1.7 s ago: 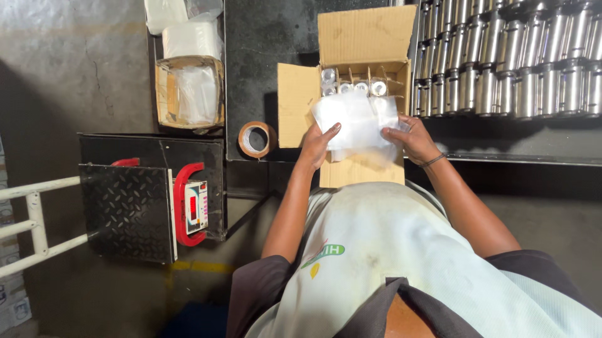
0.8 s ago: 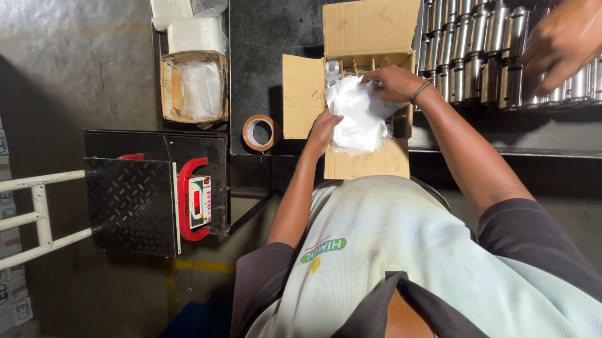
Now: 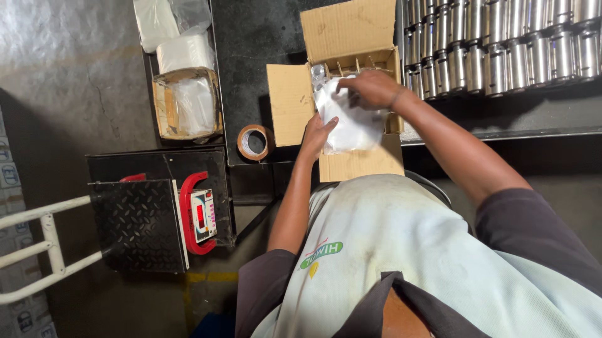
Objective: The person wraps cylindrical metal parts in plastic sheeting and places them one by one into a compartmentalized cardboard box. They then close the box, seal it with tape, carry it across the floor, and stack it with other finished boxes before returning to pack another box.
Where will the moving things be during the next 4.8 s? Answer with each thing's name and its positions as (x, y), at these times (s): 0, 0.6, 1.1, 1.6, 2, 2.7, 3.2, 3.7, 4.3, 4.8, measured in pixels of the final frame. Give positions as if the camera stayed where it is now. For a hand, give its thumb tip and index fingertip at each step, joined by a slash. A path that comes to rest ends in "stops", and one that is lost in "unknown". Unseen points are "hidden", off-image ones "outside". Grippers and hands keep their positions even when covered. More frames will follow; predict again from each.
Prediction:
stack of clear plastic bags: (350, 117) (347, 117) (346, 121) (338, 120) (350, 128) (371, 159) (379, 131) (363, 134) (364, 146) (333, 135)
clear plastic bag: hidden hidden hidden hidden hidden hidden hidden hidden (366, 121) (408, 138)
left hand: (339, 116)/(337, 104) (343, 127)/(338, 110) (344, 125)/(338, 111) (329, 119)/(327, 109) (316, 134)/(323, 110) (350, 167)/(344, 135) (330, 132)/(339, 110) (356, 112)/(359, 103) (361, 124)/(367, 108) (345, 112)/(349, 108)
right hand: (351, 103)/(337, 94) (343, 122)/(366, 79) (354, 136)/(355, 112) (365, 139)/(356, 114) (375, 131)/(372, 109) (395, 159)/(388, 129) (398, 139)/(392, 133) (374, 123)/(381, 116) (372, 124)/(373, 125) (411, 108)/(411, 116)

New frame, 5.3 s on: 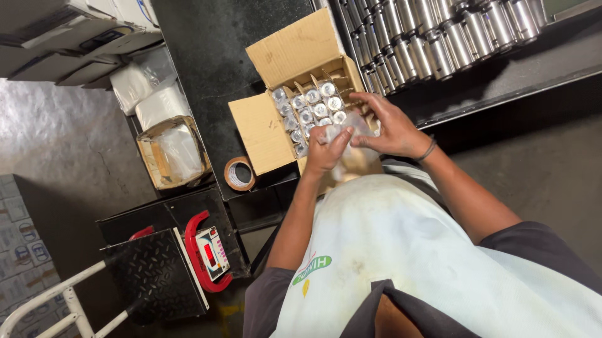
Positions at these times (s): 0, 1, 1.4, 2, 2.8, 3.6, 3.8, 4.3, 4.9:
stack of clear plastic bags: (333, 143) (333, 141) (308, 133) (333, 157) (317, 153) (300, 132) (301, 131) (315, 127) (309, 158)
clear plastic bag: (355, 133) (352, 127) (327, 116) (338, 131) (295, 89) stops
steel cylinder: hidden (441, 61) (433, 64) (341, 130) (295, 90) stops
clear plastic bag: hidden hidden hidden hidden hidden (311, 115) (322, 127) (333, 108) (340, 56)
steel cylinder: hidden hidden hidden hidden hidden (443, 55) (443, 52) (351, 129) (350, 68)
left hand: (351, 132)/(352, 139) (335, 138)/(327, 133) (319, 127)/(311, 126) (329, 130)/(337, 127) (313, 141)/(316, 132) (315, 135)/(312, 135) (311, 129)/(311, 131) (330, 121)/(329, 120) (305, 134)/(308, 135)
right hand: (353, 147)/(349, 99) (378, 126)/(382, 98) (427, 87)/(437, 86) (343, 121)/(338, 113) (322, 128)/(325, 120) (389, 108)/(396, 83) (422, 78)/(441, 68) (371, 124)/(361, 122) (337, 84)/(344, 65)

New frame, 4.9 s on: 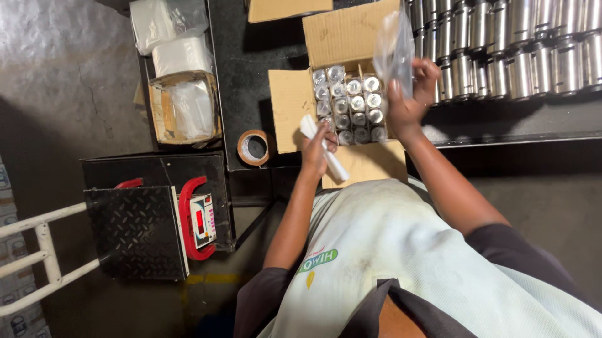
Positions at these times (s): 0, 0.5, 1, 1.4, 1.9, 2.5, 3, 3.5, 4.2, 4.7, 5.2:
stack of clear plastic bags: (325, 148) (342, 145) (350, 139) (312, 124) (335, 123) (359, 124) (347, 144) (338, 154) (335, 146) (353, 119) (343, 117)
clear plastic bag: (394, 53) (353, 73) stops
steel cylinder: (402, 68) (353, 75) stops
clear plastic bag: hidden hidden (369, 142) (344, 112) (375, 111) (395, 109) (378, 144) (365, 72) (372, 71) stops
steel cylinder: hidden hidden hidden hidden hidden (406, 145) (381, 147) (373, 75) stops
clear plastic bag: hidden hidden hidden hidden hidden hidden hidden hidden hidden (374, 136) (371, 116)
left hand: (327, 124)/(328, 125) (336, 125)/(339, 113) (371, 131)/(369, 128) (328, 122)/(322, 130) (348, 118)/(343, 127) (371, 128)/(371, 127) (352, 118)/(354, 126) (337, 134)/(342, 128) (342, 128)/(343, 121) (364, 121)/(361, 120) (356, 115)/(351, 118)
right hand: (381, 81)/(394, 63) (349, 127)/(355, 123) (369, 135)/(368, 116) (423, 138)/(432, 123) (523, 104)/(552, 93) (426, 138)/(413, 146) (382, 129)/(374, 122) (368, 89)/(374, 56) (373, 79)/(378, 71) (378, 134)/(384, 118) (491, 43)/(512, 37)

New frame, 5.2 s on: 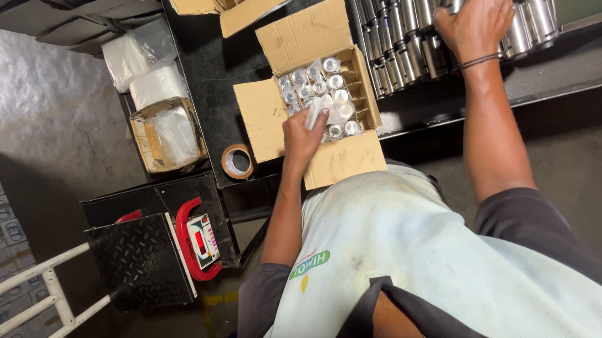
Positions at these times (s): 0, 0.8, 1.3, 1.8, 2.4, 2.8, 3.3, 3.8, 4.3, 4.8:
stack of clear plastic bags: (313, 115) (318, 142) (323, 151) (333, 139) (315, 125) (333, 131) (318, 120) (349, 141) (317, 151) (322, 152)
clear plastic bag: (331, 110) (360, 124) (367, 126) stops
steel cylinder: (455, 11) (364, 122) (367, 126) stops
clear plastic bag: hidden hidden hidden (343, 126) (334, 128) (340, 115) (331, 109) (339, 125) (365, 111) (365, 111)
steel cylinder: hidden hidden hidden hidden hidden hidden (414, 79) (352, 126) (367, 112) (365, 113)
left hand: (325, 111)/(322, 116) (318, 115)/(322, 119) (325, 134)/(328, 127) (326, 126)/(327, 114) (327, 126)/(324, 130) (347, 134)/(343, 130) (330, 117)/(328, 124) (352, 143)/(357, 143) (319, 128)/(323, 134) (324, 135)/(326, 128)
right hand: (447, 16)/(466, 6) (367, 126)/(366, 113) (365, 123)/(366, 107) (346, 109)/(348, 111) (379, 109)/(370, 91) (359, 125)/(356, 104) (421, 89)/(421, 99) (360, 132)/(360, 118) (366, 122)/(363, 104) (358, 118)/(355, 104)

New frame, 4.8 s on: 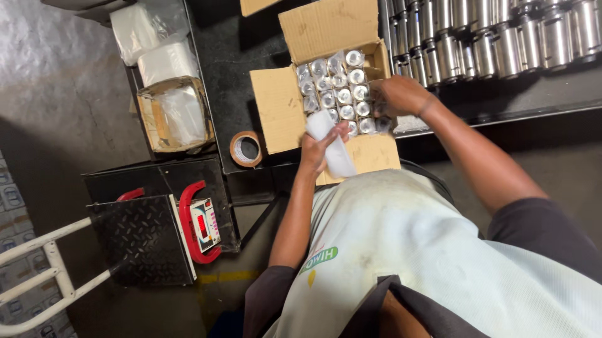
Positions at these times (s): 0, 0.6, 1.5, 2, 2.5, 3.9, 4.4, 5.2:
stack of clear plastic bags: (331, 145) (351, 119) (365, 127) (327, 144) (338, 137) (354, 121) (311, 115) (339, 133)
clear plastic bag: hidden (363, 135) (343, 114) (377, 90) stops
steel cylinder: hidden hidden (362, 112) (378, 91) stops
clear plastic bag: hidden hidden hidden hidden hidden (367, 134) (325, 102) (357, 117)
steel cylinder: hidden hidden hidden hidden hidden hidden (476, 6) (361, 120)
left hand: (335, 127)/(337, 120) (361, 118)/(358, 124) (361, 121)/(366, 120) (327, 116)/(331, 123) (335, 115)/(335, 107) (358, 115)/(361, 120) (321, 110)/(316, 111) (351, 120)/(354, 127)
right hand: (372, 113)/(370, 98) (373, 129)/(370, 107) (374, 121)/(374, 107) (376, 105)/(373, 87) (351, 124)/(355, 106) (366, 145)/(353, 97) (440, 27)/(467, 14) (364, 116)/(361, 100)

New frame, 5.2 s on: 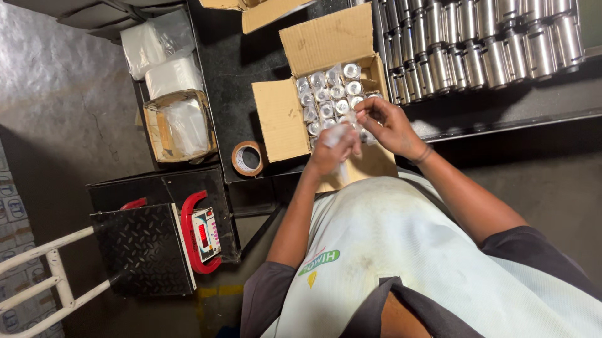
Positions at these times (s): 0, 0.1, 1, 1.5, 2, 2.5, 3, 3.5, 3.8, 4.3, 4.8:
stack of clear plastic bags: (337, 143) (326, 148) (336, 141) (356, 134) (360, 143) (353, 146) (332, 148) (345, 149) (336, 125) (350, 135) (331, 148)
clear plastic bag: (354, 127) (358, 142) (372, 86) stops
steel cylinder: (357, 130) (360, 147) (372, 86) stops
clear plastic bag: hidden hidden hidden (354, 117) (366, 127) (362, 135) (382, 126) (370, 152) (357, 118) (364, 127) (372, 51)
steel cylinder: hidden hidden hidden hidden hidden hidden hidden (440, 72) (434, 72) (374, 127) (383, 57)
left hand: (347, 130)/(351, 137) (330, 122)/(333, 131) (334, 128)/(333, 117) (349, 122)/(352, 110) (362, 131)/(357, 115) (337, 123)/(339, 113) (331, 115)/(337, 115) (368, 134)/(362, 139) (346, 124)/(338, 126) (359, 126)/(363, 129) (320, 128)/(321, 120)
right hand: (360, 125)/(357, 110) (360, 126)/(350, 127) (352, 114)/(353, 101) (366, 120)/(372, 116) (373, 117)/(374, 121) (369, 123)/(369, 122) (392, 110)/(390, 113) (377, 137)/(375, 111) (424, 93)/(442, 90) (371, 128)/(368, 111) (386, 66)/(393, 57)

